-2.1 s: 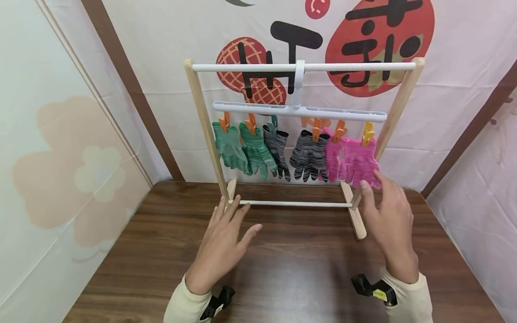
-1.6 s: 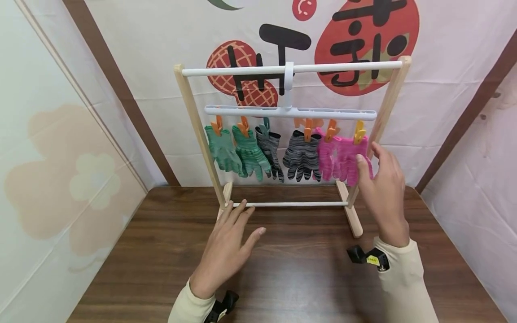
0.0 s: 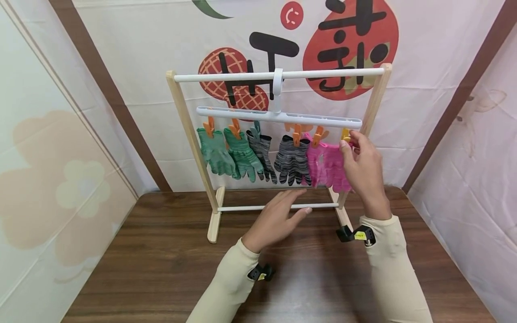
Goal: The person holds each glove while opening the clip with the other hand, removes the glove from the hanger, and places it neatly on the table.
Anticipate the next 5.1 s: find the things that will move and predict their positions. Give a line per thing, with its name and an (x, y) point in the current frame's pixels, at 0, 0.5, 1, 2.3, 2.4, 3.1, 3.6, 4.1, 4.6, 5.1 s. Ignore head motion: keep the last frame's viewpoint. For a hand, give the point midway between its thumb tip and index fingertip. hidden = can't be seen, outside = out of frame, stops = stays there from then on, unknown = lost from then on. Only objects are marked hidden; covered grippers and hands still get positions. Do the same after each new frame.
pink knit glove: (338, 168) (335, 169) (334, 173) (332, 180) (332, 181) (334, 181) (332, 188) (311, 201) (271, 221) (241, 244)
left hand: (298, 199) (311, 178) (308, 165) (309, 162) (309, 161) (311, 161) (308, 164) (293, 178) (260, 200) (229, 221)

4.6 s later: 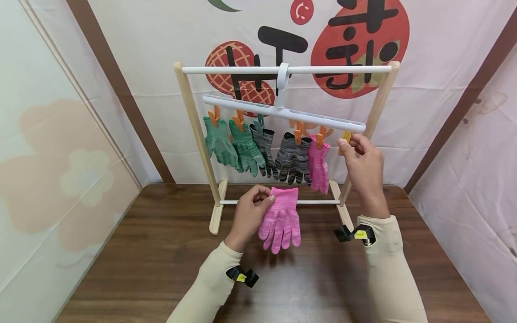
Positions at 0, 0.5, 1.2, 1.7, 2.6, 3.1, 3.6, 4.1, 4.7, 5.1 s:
pink knit glove: (281, 219) (251, 239) (223, 264) (225, 269) (226, 276) stops
pink knit glove: (319, 164) (319, 164) (319, 164) (319, 164) (319, 164) (319, 164) (319, 164) (319, 164) (362, 176) (364, 177)
white plastic hanger with clips: (280, 111) (282, 110) (283, 111) (284, 112) (284, 111) (286, 111) (290, 112) (293, 115) stops
left hand: (264, 196) (233, 216) (203, 236) (199, 241) (199, 225) (236, 201) (283, 180) (308, 173) (318, 172) (319, 174)
right hand: (332, 138) (333, 137) (334, 137) (335, 137) (335, 139) (334, 139) (333, 139) (333, 148) (329, 148) (324, 144)

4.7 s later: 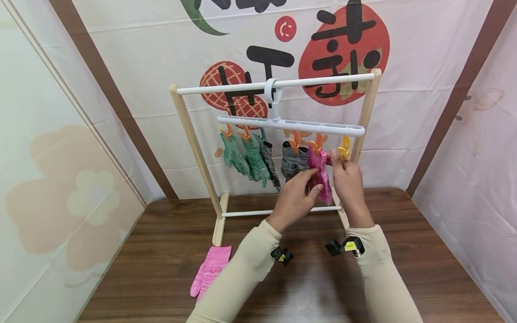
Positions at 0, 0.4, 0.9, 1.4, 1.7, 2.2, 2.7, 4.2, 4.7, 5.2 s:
pink knit glove: (321, 173) (320, 173) (319, 174) (321, 175) (322, 175) (321, 174) (323, 177) (320, 183) (316, 195) (285, 227)
left hand: (310, 177) (311, 179) (308, 182) (305, 170) (302, 167) (299, 168) (297, 164) (300, 164) (296, 176) (266, 207)
right hand: (319, 154) (314, 149) (306, 144) (306, 141) (308, 139) (308, 140) (309, 141) (306, 137) stops

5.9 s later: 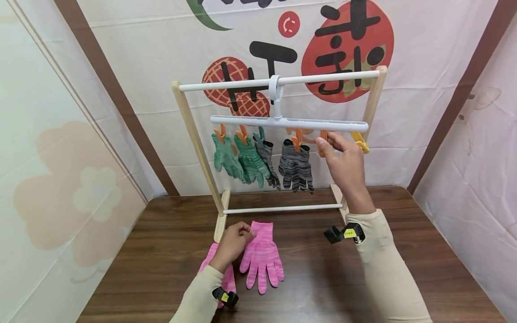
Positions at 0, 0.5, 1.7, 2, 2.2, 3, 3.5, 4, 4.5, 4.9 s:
pink knit glove: (262, 257) (255, 262) (257, 270) stops
left hand: (244, 233) (231, 240) (233, 223) (253, 199) (264, 181) (276, 158) stops
right hand: (308, 135) (307, 135) (308, 137) (307, 140) (307, 143) (304, 150) (303, 153) (306, 161) (297, 146) (292, 137)

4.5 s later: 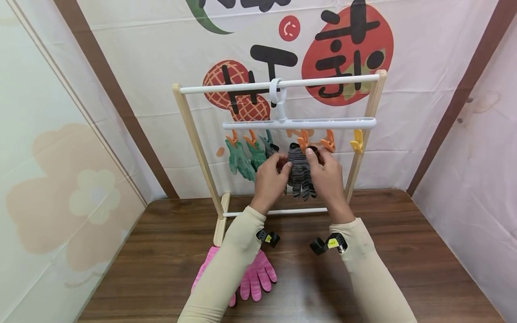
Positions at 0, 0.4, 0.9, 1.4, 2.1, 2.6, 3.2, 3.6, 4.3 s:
gray-black striped glove: (301, 171) (299, 172) (299, 174) (300, 178) (302, 184) (299, 192) (301, 221) (299, 242) (292, 256)
left hand: (280, 160) (280, 160) (280, 160) (281, 160) (280, 170) (282, 177) (284, 201) (280, 220) (267, 233)
right hand: (297, 148) (293, 139) stops

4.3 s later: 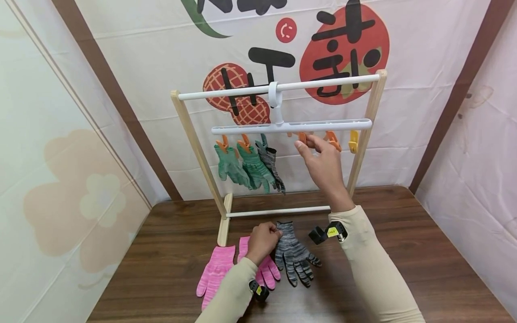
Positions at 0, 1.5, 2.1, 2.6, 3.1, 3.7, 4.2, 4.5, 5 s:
gray-black striped glove: (270, 164) (270, 164) (270, 164) (270, 164) (271, 158) (269, 169) (268, 170) (271, 171) (274, 174)
left hand: (270, 233) (261, 210) (261, 189) (261, 176) (267, 176) (255, 169) (251, 165) stops
right hand: (288, 139) (290, 146) (283, 156) (266, 149) (255, 142) stops

